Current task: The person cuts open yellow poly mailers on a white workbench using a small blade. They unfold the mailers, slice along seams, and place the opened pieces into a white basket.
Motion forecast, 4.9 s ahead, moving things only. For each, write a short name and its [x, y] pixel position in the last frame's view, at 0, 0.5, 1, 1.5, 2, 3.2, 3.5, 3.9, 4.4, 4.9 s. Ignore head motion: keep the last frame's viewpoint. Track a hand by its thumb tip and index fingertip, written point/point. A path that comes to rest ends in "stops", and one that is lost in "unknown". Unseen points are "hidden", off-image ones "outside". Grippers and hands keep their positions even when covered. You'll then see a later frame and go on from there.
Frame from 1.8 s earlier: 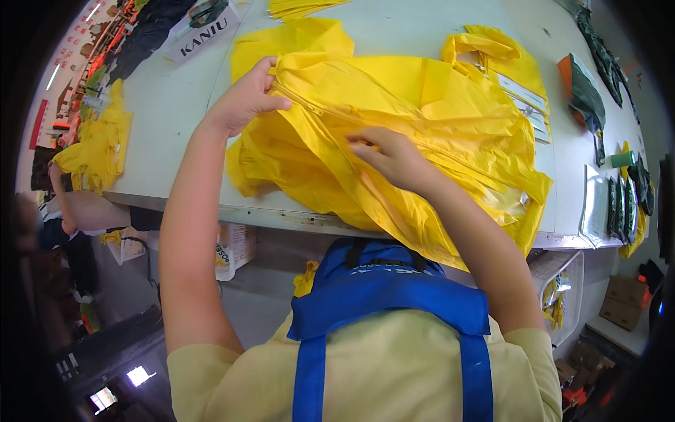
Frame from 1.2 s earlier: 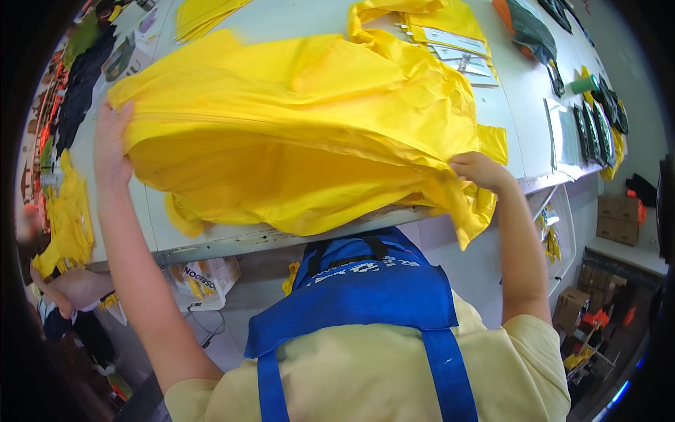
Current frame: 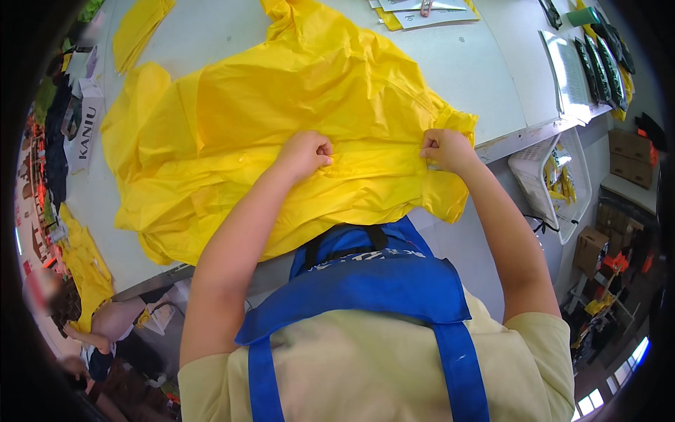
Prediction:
yellow raincoat: [290, 142] [292, 141] [280, 150] [278, 155] [272, 160] [200, 206] [202, 205] [207, 184] [188, 199] [174, 223]
left hand: [328, 162]/[324, 155] [246, 150]/[242, 150] [239, 161]/[236, 156] [244, 165]/[237, 161] [233, 169]/[225, 161] [142, 193]/[152, 180] [178, 216]/[187, 189] [161, 190]/[168, 183] [184, 210]/[184, 190] [184, 245]/[178, 231]
right hand: [424, 156]/[431, 152] [485, 107]/[491, 105] [320, 135]/[322, 132] [328, 142]/[329, 137] [329, 141]/[331, 136] [205, 203]/[201, 190] [216, 199]/[193, 194] [193, 228]/[186, 218] [213, 234]/[205, 234] [200, 241]/[185, 249]

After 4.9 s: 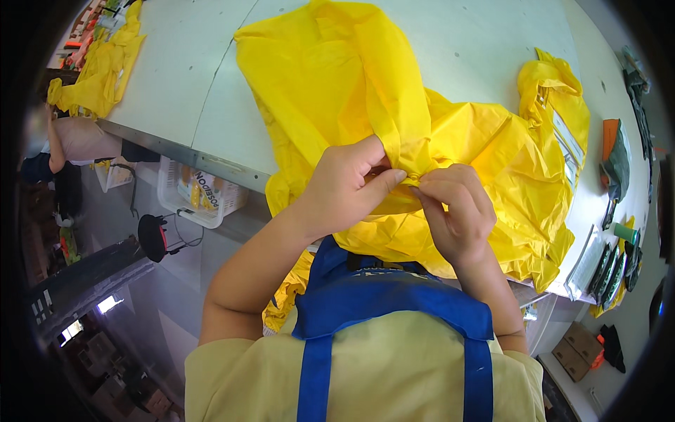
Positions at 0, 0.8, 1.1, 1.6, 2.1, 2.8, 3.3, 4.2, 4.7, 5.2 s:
yellow raincoat: [422, 153] [433, 164] [438, 165] [396, 174] [409, 158] [449, 152] [431, 138] [416, 129] [380, 169] [424, 176]
left hand: [398, 175]/[404, 158] [400, 205]/[408, 191] [407, 210]/[421, 194] [430, 280]/[428, 273] [371, 97]/[364, 80] [455, 101]/[472, 78] [376, 90]/[382, 76] [322, 121]/[311, 141] [268, 234]/[265, 247] [348, 159]/[340, 129]
right hand: [422, 190]/[426, 187] [421, 209]/[431, 209] [426, 214]/[434, 211] [400, 154]/[405, 123] [495, 147]/[482, 139] [484, 85]/[477, 80] [520, 86]/[508, 81] [522, 80]/[514, 70] [404, 93]/[384, 60] [400, 142]/[407, 145]

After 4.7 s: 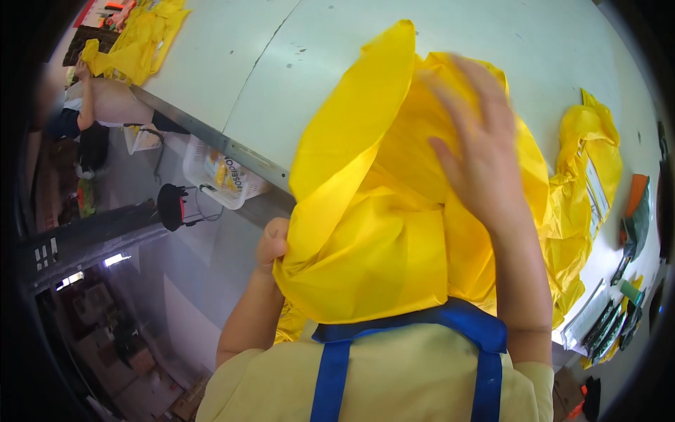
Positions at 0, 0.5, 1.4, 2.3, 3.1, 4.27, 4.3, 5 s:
yellow raincoat: [406, 200] [448, 219] [509, 190] [480, 223] [485, 237] [417, 158] [416, 160] [448, 192]
small metal thread snips: hidden hidden [613, 228] [504, 193] [494, 202] [564, 147] [572, 149] hidden
left hand: [285, 245]/[280, 255] [376, 188]/[374, 157] [472, 202]/[471, 172] [463, 229]/[482, 192] [487, 238]/[502, 198] [185, 163]/[206, 141] [186, 163]/[205, 142] [205, 120]/[211, 107]
right hand: [446, 130]/[431, 93] [431, 181]/[438, 184] [608, 223]/[609, 216] [507, 206]/[516, 180] [501, 217]/[514, 191] [554, 146]/[548, 150] [563, 145]/[557, 150] [569, 289]/[570, 284]

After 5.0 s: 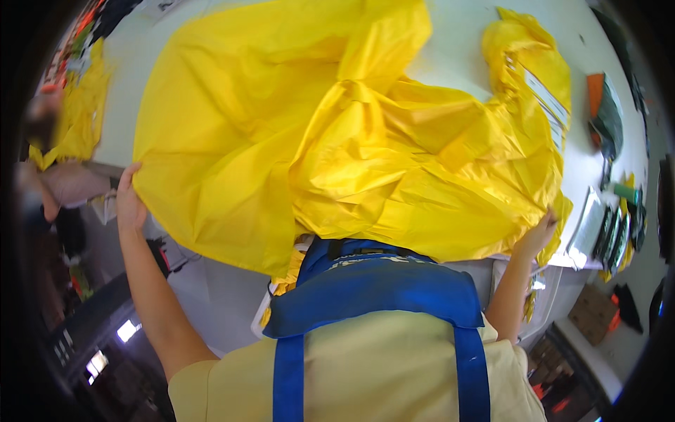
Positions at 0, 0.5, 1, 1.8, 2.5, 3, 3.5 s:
yellow raincoat: [348, 153] [376, 178] [376, 103] [416, 144] [396, 42] [403, 28] outside
left hand: [139, 174]/[141, 161] [70, 112]/[81, 101] [96, 115]/[103, 111] [97, 129]/[104, 123] unknown
right hand: [547, 207]/[547, 201] [587, 217]/[586, 210] [488, 178]/[478, 165] [579, 250]/[581, 248] unknown

